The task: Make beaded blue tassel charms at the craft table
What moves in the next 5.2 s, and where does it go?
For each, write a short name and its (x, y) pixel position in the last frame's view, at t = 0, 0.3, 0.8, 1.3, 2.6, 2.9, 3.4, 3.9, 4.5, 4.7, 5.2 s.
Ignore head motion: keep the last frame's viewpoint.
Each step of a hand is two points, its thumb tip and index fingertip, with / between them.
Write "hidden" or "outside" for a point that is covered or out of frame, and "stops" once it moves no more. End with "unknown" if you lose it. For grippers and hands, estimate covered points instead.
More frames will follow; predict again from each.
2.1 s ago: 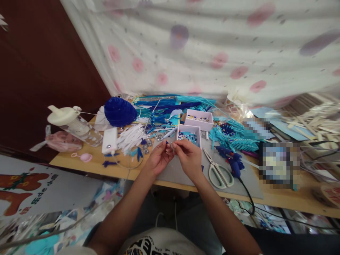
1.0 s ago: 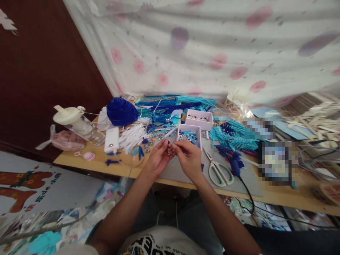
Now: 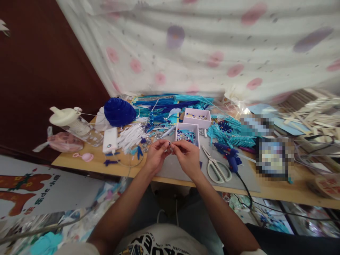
thin metal beading pin: (171, 145) (171, 145) (171, 146) (178, 137) (180, 137) (179, 138) (187, 143) (190, 148) (188, 152) stops
left hand: (169, 144)/(168, 143) (170, 145)/(168, 145) (171, 142)/(169, 149) (178, 133)/(177, 138) (179, 135)/(174, 141) (180, 136)/(177, 141) (174, 124)/(174, 131) (180, 130)/(182, 131) (188, 136)/(190, 137) (199, 115)/(198, 117) (186, 113)/(188, 111)
right hand: (171, 145)/(168, 146) (172, 147)/(169, 148) (172, 146)/(171, 149) (179, 140)/(176, 133) (180, 140)/(177, 139) (182, 140)/(178, 141) (189, 145)/(185, 147) (192, 149)/(189, 150) (188, 155)/(185, 154) stops

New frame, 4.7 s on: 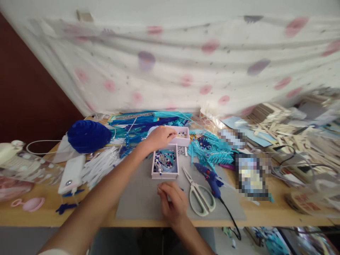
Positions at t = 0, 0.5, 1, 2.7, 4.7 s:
pale pink box of gold beads: (181, 135) (181, 135) (181, 135) (178, 129) (129, 182)
thin metal beading pin: (159, 184) (160, 183) (163, 179) hidden (169, 171)
left hand: (175, 135)/(175, 136) (165, 131)/(167, 128) (171, 126)/(174, 127) (171, 123)/(172, 124) (112, 185)/(115, 180)

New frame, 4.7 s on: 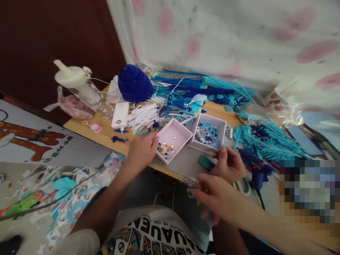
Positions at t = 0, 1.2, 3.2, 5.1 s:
thin metal beading pin: (220, 146) (215, 144) hidden (222, 129)
left hand: (156, 137)/(156, 134) (159, 143)/(164, 133) (157, 143)/(162, 134) (196, 143)/(198, 144)
right hand: (212, 148)/(212, 153) (215, 145)/(215, 147) (195, 160)/(192, 157) (226, 128)/(228, 132)

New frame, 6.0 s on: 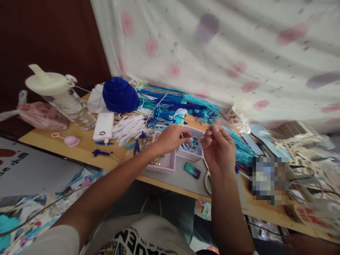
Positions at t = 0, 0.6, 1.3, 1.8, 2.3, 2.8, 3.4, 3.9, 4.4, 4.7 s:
thin metal beading pin: (212, 126) (210, 127) (215, 122) (206, 132) (201, 134) (206, 133) (202, 135) (208, 128) (202, 134) (201, 132)
left hand: (191, 140)/(192, 139) (190, 140)/(191, 139) (189, 133)/(189, 136) (162, 123)/(162, 122) (156, 98)/(159, 99) (168, 96)/(168, 97) (153, 105)/(153, 106) (143, 114)/(146, 114) (141, 115)/(143, 115) (160, 108)/(159, 111)
right hand: (213, 127)/(213, 129) (212, 129)/(211, 130) (217, 124)/(218, 125) (208, 131)/(211, 134) (201, 136)/(200, 137) (205, 135)/(205, 137) (203, 134)/(202, 137) (189, 147)/(194, 164) (189, 147)/(197, 165) (193, 143)/(202, 160)

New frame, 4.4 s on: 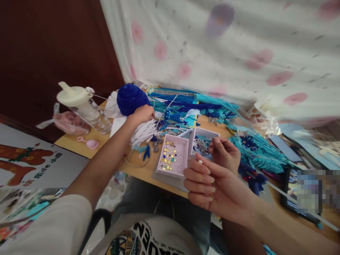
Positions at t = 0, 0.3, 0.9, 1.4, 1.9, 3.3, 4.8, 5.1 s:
thin metal beading pin: (214, 139) (213, 136) (217, 137) (215, 138) (214, 138) (199, 128) (198, 132) (196, 133)
small white pearl bead: (200, 162) (200, 162) (200, 162) hidden hidden (195, 120) (196, 129) (195, 130)
left hand: (152, 118)/(153, 118) (169, 110)/(168, 114) (200, 163)/(213, 166) (193, 182)/(217, 182) (186, 206)/(212, 193) (195, 125)/(196, 122) (195, 130)/(195, 130) (194, 130)/(194, 131)
right hand: (198, 155)/(208, 173) (204, 149)/(214, 168) (215, 141)/(217, 145) (215, 138)/(215, 140) (214, 138)/(214, 139) (200, 128)/(200, 131) (198, 133)/(196, 134) (196, 134)/(194, 135)

